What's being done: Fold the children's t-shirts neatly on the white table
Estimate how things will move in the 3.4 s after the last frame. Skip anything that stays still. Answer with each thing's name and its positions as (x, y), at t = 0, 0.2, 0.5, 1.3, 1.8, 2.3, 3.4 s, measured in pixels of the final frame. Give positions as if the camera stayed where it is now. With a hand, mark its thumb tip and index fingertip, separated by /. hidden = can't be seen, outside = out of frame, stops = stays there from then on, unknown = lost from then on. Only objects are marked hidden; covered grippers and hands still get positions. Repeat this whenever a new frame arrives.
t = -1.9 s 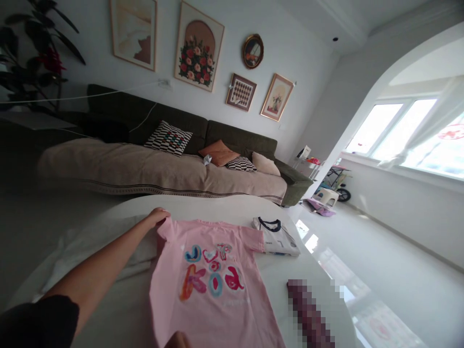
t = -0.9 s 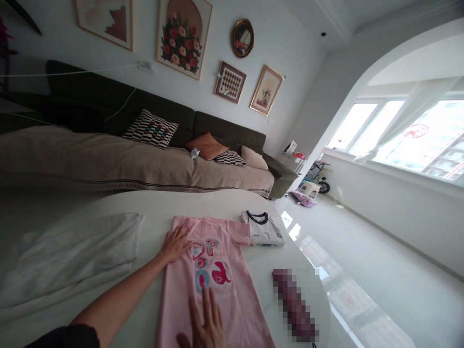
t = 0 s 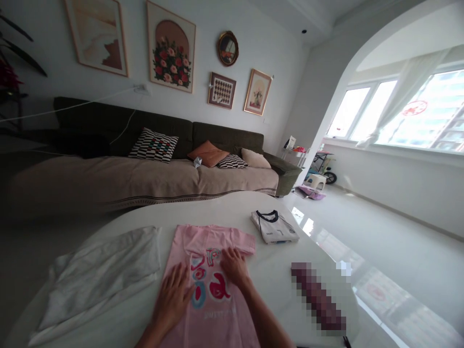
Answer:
pink printed t-shirt: (209, 285) (210, 284) (211, 279) (201, 293) (200, 315) (198, 305) (194, 281)
left hand: (192, 288)/(189, 268) (194, 286)/(191, 266) (194, 286)/(192, 266) (192, 285)/(192, 266) (193, 284)/(191, 267) (198, 301)/(198, 279) (195, 302)/(197, 277)
right hand: (227, 260)/(226, 247) (243, 247)/(246, 239) (249, 244)/(253, 242) (201, 233)/(204, 232) (240, 326)/(236, 318) (201, 319)/(199, 325) unknown

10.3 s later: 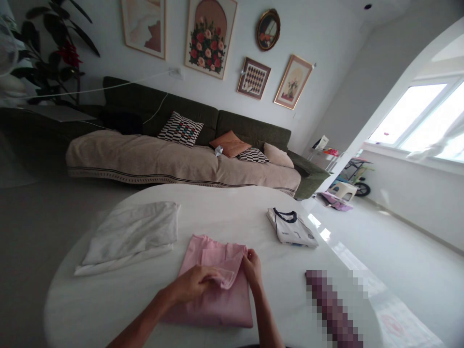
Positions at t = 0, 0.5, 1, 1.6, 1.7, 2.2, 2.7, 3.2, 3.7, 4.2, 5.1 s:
left hand: (212, 280)/(221, 278) (196, 238)/(197, 241) (214, 255)/(218, 242) (220, 263)/(222, 246) unknown
right hand: (244, 250)/(243, 257) (248, 249)/(246, 253) (233, 252)/(231, 242) (252, 299)/(252, 316) (247, 302)/(245, 310) (245, 307)/(247, 306) (231, 252)/(234, 240) (235, 253)/(240, 241) stops

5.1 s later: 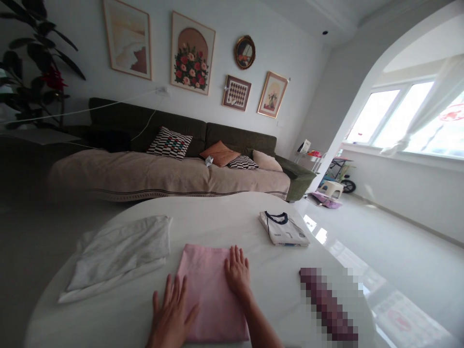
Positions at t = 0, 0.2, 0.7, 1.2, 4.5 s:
pink printed t-shirt: (209, 292) (209, 292) (206, 300) (202, 335) (296, 257)
left hand: (193, 303)/(188, 278) (207, 265)/(203, 247) (199, 265)/(197, 252) (179, 279)/(181, 279) (271, 257)/(271, 249)

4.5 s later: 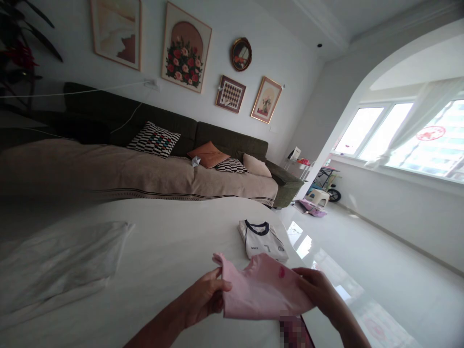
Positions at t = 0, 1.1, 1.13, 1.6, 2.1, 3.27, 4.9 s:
pink printed t-shirt: (262, 288) (262, 245) stops
light grey t-shirt: hidden (47, 264) (48, 264) (63, 310) (29, 319) outside outside
white t-shirt: outside outside outside outside (43, 276) stops
left hand: (232, 287)/(236, 274) (76, 270)/(77, 264) (75, 271)/(75, 265) (93, 337)/(102, 316) outside (155, 323)/(148, 341) (83, 298)/(103, 299)
right hand: (293, 277)/(284, 276) (222, 287)/(221, 278) (217, 295)/(217, 284) (166, 341)/(167, 318) (145, 266)/(140, 259) outside (239, 200)/(249, 182)

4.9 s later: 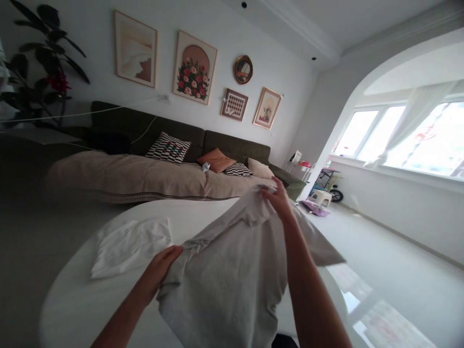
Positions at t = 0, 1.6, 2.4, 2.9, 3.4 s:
light grey t-shirt: (232, 276) (222, 276) (213, 265) (214, 271) (213, 256)
left hand: (181, 248)/(185, 254) (160, 201)/(161, 200) (170, 293)/(165, 300) (207, 271)/(209, 258) (207, 279)/(210, 260)
right hand: (264, 192)/(268, 181) (325, 231)/(321, 230) (265, 284)/(268, 294) (259, 269)/(258, 275) (243, 235)/(246, 240)

